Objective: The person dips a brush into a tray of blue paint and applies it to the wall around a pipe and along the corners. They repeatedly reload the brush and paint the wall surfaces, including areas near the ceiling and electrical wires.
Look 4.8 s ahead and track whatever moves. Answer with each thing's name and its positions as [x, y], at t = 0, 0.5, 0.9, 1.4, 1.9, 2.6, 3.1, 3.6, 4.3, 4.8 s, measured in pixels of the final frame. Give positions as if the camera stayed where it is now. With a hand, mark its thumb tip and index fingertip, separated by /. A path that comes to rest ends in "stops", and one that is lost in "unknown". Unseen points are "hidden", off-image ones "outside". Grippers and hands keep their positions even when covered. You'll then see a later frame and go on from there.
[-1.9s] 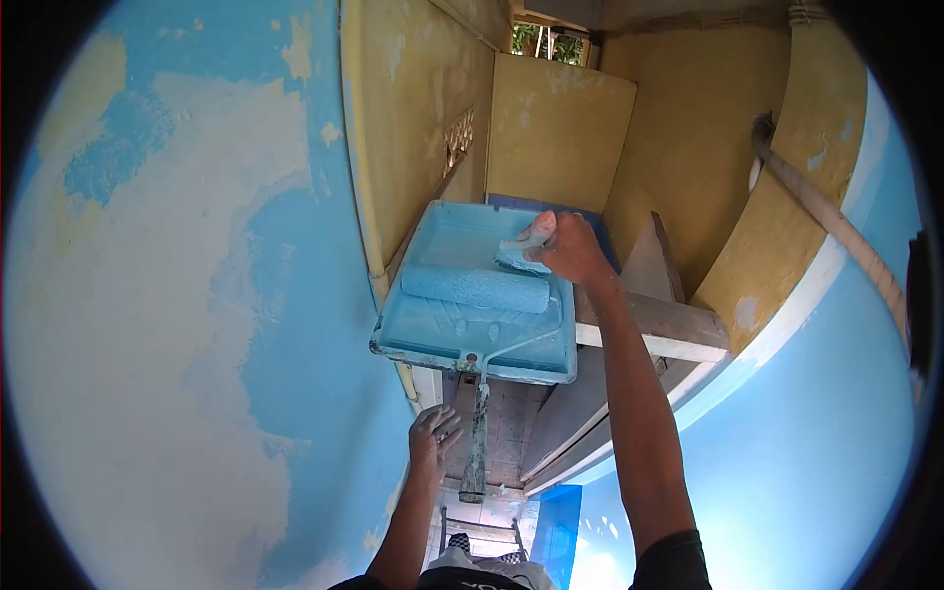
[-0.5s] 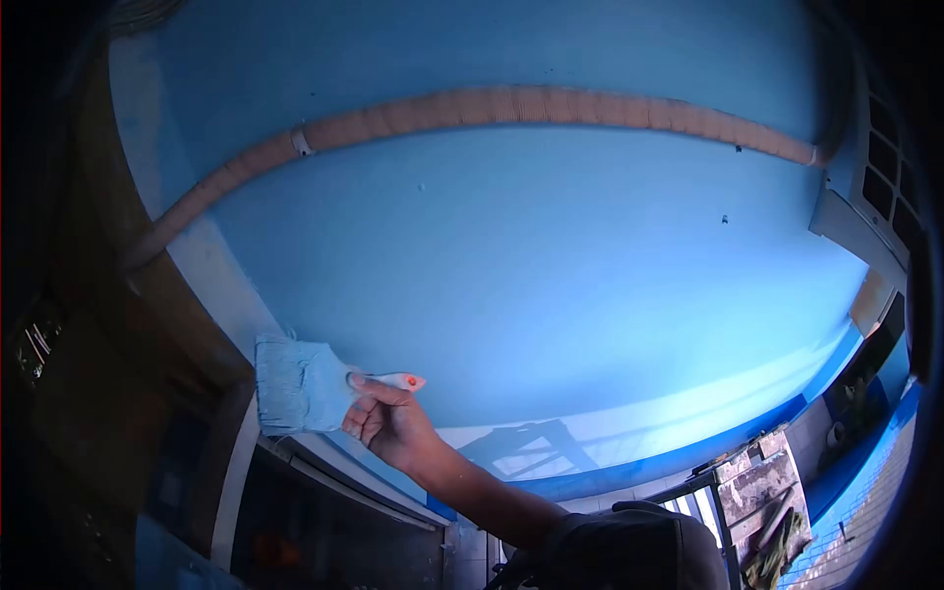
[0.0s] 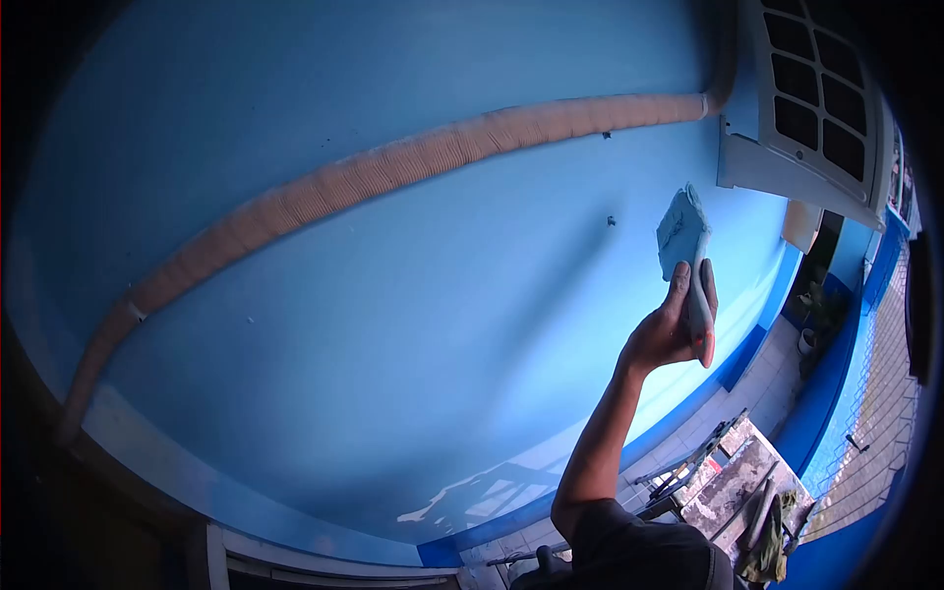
wide paintbrush with orange-tipped handle: [388, 419] [595, 224] [583, 215] [661, 249] [660, 240] [587, 287] [625, 276] [634, 271] [592, 220] [508, 213]

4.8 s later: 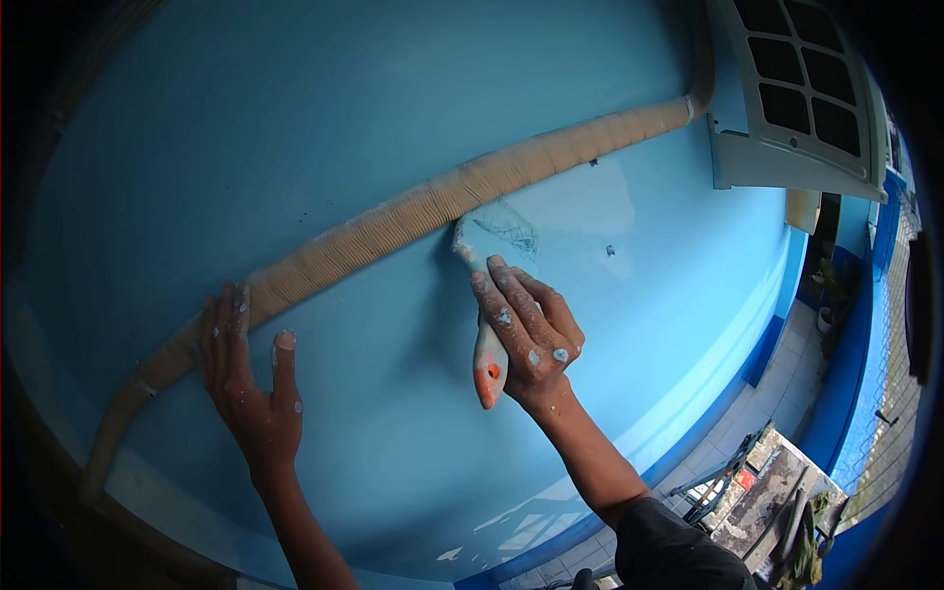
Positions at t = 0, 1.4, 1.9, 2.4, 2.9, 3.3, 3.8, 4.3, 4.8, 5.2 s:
wide paintbrush with orange-tipped handle: [494, 273] [335, 401] [161, 454] [162, 474] [144, 462] [136, 459] [224, 537] [188, 527] [166, 497] [312, 569]
left hand: [286, 335]/[244, 292] [198, 545]/[195, 531] [240, 583]/[236, 578] outside outside stops
right hand: [493, 301]/[491, 273] [339, 420]/[344, 410] [169, 465]/[160, 456] [166, 482]/[165, 472] [140, 467]/[136, 460] [136, 461]/[132, 453] [232, 538]/[227, 538] [199, 527]/[186, 529] [178, 508]/[174, 505] [311, 568]/[307, 568]

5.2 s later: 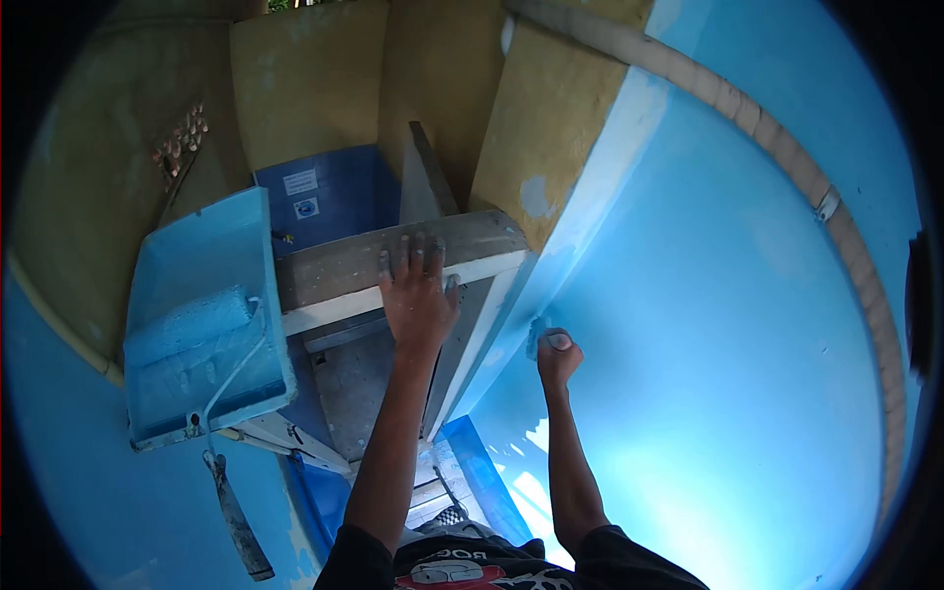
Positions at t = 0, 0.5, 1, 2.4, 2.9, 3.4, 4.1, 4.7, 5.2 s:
wide paintbrush with orange-tipped handle: [549, 336] [191, 237] [203, 236] [227, 229] [227, 219] hidden outside outside hidden
left hand: [454, 277]/[436, 243] [441, 273]/[432, 247] [443, 279]/[434, 244] [450, 295]/[443, 247] stops
right hand: [549, 334]/[550, 331] [209, 254]/[196, 232] [209, 241]/[199, 229] [233, 218]/[240, 215] [245, 204]/[244, 203] unknown

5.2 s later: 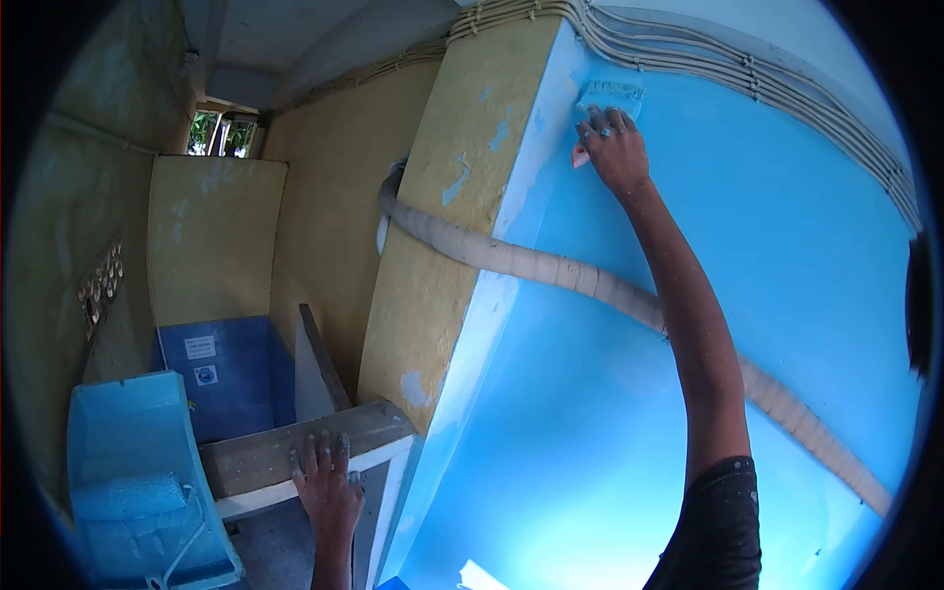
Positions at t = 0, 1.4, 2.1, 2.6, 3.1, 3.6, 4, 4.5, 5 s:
wide paintbrush with orange-tipped handle: [602, 117] [584, 152] [571, 208] [572, 154] [625, 132] [663, 160] [663, 165] [589, 193] [551, 372]
right hand: [585, 138]/[585, 127] [575, 162]/[568, 159] [575, 196]/[579, 186] [566, 154]/[559, 146] [615, 138]/[622, 137] [668, 144]/[670, 137] [662, 158]/[663, 153] [604, 183]/[606, 179] [554, 374]/[565, 372]

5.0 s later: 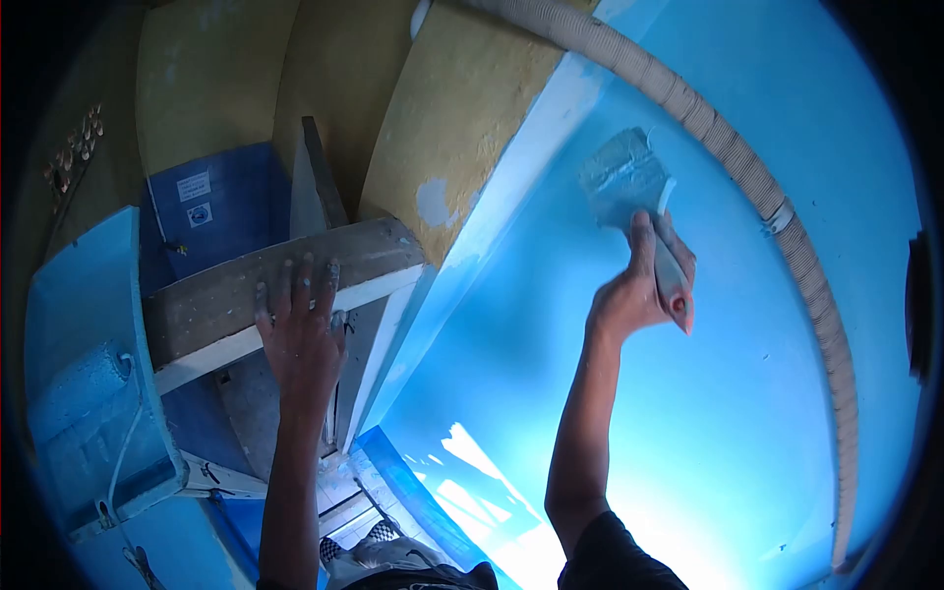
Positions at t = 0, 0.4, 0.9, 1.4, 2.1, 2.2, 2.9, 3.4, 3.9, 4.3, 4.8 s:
wide paintbrush with orange-tipped handle: [643, 214] [631, 146] [624, 161] [527, 267] [478, 336] [509, 289] [444, 365] [467, 312] [504, 291] [185, 308] [71, 285]
left hand: [335, 321]/[330, 265] [332, 322]/[334, 262] [334, 324]/[332, 265] [335, 326]/[332, 266] [339, 325]/[337, 266] [339, 325]/[337, 266] [341, 323]/[343, 269] [341, 326]/[343, 269] [343, 352]/[333, 315] [238, 475]/[235, 464] [129, 562]/[137, 524]
right hand: [649, 218]/[660, 219] [634, 146]/[642, 144] [635, 150]/[639, 146] [539, 256]/[537, 254] [478, 330]/[483, 329] [515, 292]/[518, 294] [455, 356]/[463, 358] [484, 324]/[484, 319] [519, 310]/[523, 304] [221, 340]/[227, 307] [80, 292]/[70, 281]

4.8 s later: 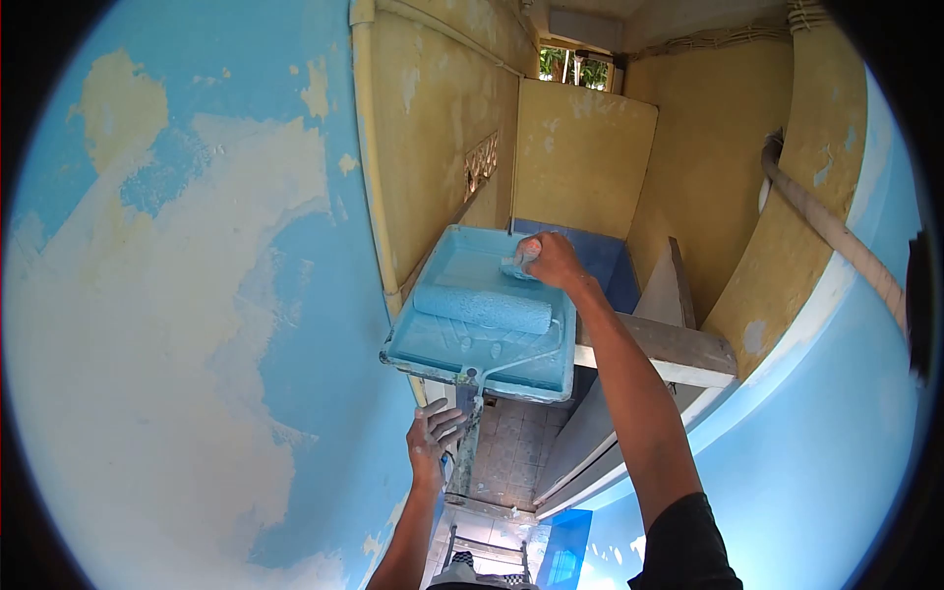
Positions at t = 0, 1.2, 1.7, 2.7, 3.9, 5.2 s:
wide paintbrush with orange-tipped handle: [522, 258] [573, 270] [579, 272] [808, 304] [771, 390] hidden
left hand: [421, 411]/[445, 404] [537, 452]/[540, 451] [558, 469]/[559, 463] [668, 362]/[661, 348] [680, 339]/[662, 318] [690, 350]/[659, 319]
right hand: [528, 266]/[521, 255] [592, 273]/[586, 269] [598, 278]/[591, 273] [822, 332]/[812, 326] [789, 411]/[783, 405] unknown

